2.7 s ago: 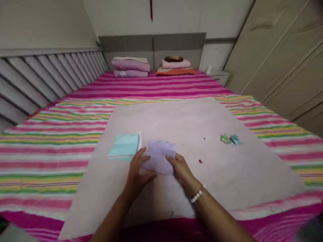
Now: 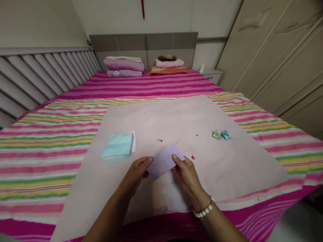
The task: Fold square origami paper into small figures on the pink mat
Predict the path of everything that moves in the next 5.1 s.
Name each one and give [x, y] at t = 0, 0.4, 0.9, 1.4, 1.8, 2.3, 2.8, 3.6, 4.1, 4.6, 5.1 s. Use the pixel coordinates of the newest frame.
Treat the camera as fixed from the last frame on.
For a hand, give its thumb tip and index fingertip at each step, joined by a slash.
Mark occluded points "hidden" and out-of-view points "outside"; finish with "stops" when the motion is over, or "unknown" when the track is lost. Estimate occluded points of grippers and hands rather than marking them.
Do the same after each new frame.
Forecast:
purple origami paper: [165, 162] [161, 168] [166, 157] [167, 156] [165, 157] [163, 151] [167, 151] [163, 159] [162, 162] [165, 165] [163, 167]
left hand: [154, 157]/[157, 163] [160, 159]/[162, 161] [159, 161]/[155, 149] [155, 161]/[154, 149] [156, 170]/[159, 164] [155, 163]/[156, 161] [155, 162]/[155, 164] [160, 160]/[158, 163] [160, 163]/[154, 164] [160, 167]/[161, 160] [158, 165]/[159, 165]
right hand: [173, 154]/[173, 162] [168, 158]/[169, 163] [168, 160]/[170, 164] [168, 160]/[171, 165] [167, 161]/[167, 164] [172, 163]/[175, 154] [168, 162]/[169, 164] [166, 165]/[176, 161] [171, 159]/[173, 160] [175, 159]/[175, 150] [171, 163]/[171, 159]

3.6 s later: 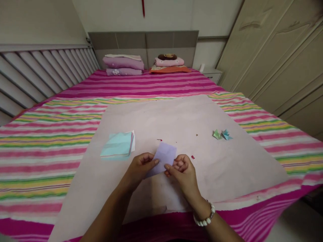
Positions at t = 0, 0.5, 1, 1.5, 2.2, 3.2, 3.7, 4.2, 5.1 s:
purple origami paper: [163, 159] [162, 162] [165, 165] [163, 167] [168, 160] [162, 163] [163, 168] stops
left hand: [160, 159]/[158, 163] [160, 162]/[154, 163] [159, 166]/[161, 160] [158, 165]/[159, 165] [159, 166]/[159, 168] [161, 166]/[158, 172] [161, 165]/[160, 171] [161, 164]/[159, 169] [160, 164]/[158, 173]
right hand: [166, 165]/[176, 161] [171, 159]/[173, 160] [175, 158]/[175, 150] [171, 163]/[171, 159] [175, 163]/[174, 152] [169, 164]/[169, 165] [166, 166]/[170, 170] [165, 166]/[165, 166] [166, 164]/[168, 173]

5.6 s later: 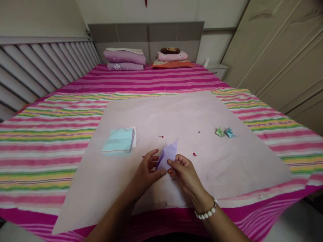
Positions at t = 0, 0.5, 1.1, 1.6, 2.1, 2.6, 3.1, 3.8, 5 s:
purple origami paper: [167, 157] [168, 156] [166, 157] [166, 157] [164, 159] [164, 161] [162, 159] [166, 164] [163, 167]
left hand: [166, 166]/[160, 151] [161, 165]/[161, 163] [161, 162]/[161, 159] [161, 162]/[158, 159] [159, 160]/[158, 162] [155, 173]/[164, 169] [159, 164]/[158, 165] [159, 170]/[157, 172] [158, 155]/[162, 167]
right hand: [168, 160]/[174, 164] [168, 160]/[170, 165] [169, 159]/[172, 166] [171, 157]/[174, 167] [169, 159]/[174, 168] [169, 160]/[173, 169] [165, 164]/[168, 174] [167, 170]/[166, 175] [167, 167]/[168, 170]

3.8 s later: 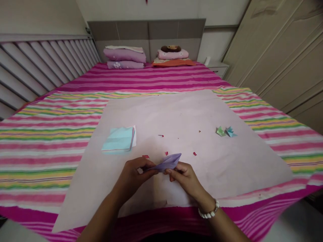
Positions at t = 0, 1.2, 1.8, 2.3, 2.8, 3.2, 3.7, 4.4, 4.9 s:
purple origami paper: [166, 163] [163, 167] [162, 171] [160, 166] [161, 166] [161, 165] [161, 167] [162, 167] [159, 164]
left hand: [158, 170]/[157, 171] [158, 155]/[162, 167] [163, 163]/[164, 163] [162, 162]/[163, 163] [159, 162]/[160, 162] [155, 161]/[157, 157] [156, 161]/[159, 159] [158, 164]/[164, 156] [155, 162]/[161, 159]
right hand: [167, 170]/[166, 174] [167, 167]/[168, 169] [168, 166]/[166, 167] [169, 158]/[163, 158] [162, 166]/[162, 152] [166, 162]/[161, 153] unknown

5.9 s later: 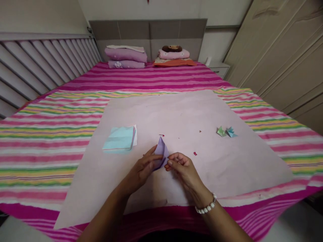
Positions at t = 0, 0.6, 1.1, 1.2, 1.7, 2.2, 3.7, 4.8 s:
left hand: [157, 163]/[164, 158] [164, 167]/[171, 166] [169, 173]/[171, 165] [168, 175]/[172, 164] [168, 173]/[167, 168] [164, 170]/[168, 169] [157, 152]/[164, 159] [161, 163]/[162, 159]
right hand: [168, 161]/[170, 160] [169, 165]/[171, 161] [166, 168]/[168, 157] [167, 169]/[168, 158] [166, 168]/[167, 168] [164, 175]/[163, 152] [167, 157]/[169, 163] [169, 162]/[170, 149]

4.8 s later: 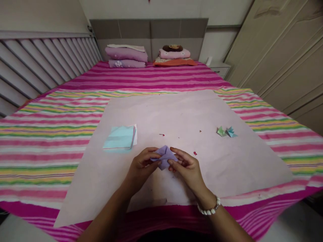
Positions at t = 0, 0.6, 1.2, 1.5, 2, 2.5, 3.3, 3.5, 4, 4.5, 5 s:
left hand: [161, 162]/[162, 158] [160, 162]/[160, 165] [161, 163]/[162, 154] [160, 159]/[158, 154] [161, 160]/[160, 154] [165, 169]/[159, 167] [163, 169]/[158, 169] [160, 165]/[155, 162] [159, 164]/[159, 152] [158, 162]/[161, 163] [161, 168]/[163, 160]
right hand: [169, 161]/[170, 148] [171, 164]/[169, 153] [174, 162]/[169, 162] [172, 162]/[169, 156] [172, 162]/[171, 151] [171, 161]/[169, 154] [172, 161]/[172, 159] [172, 162]/[172, 161] [171, 162]/[172, 160] [171, 163]/[168, 157] [173, 162]/[171, 161]

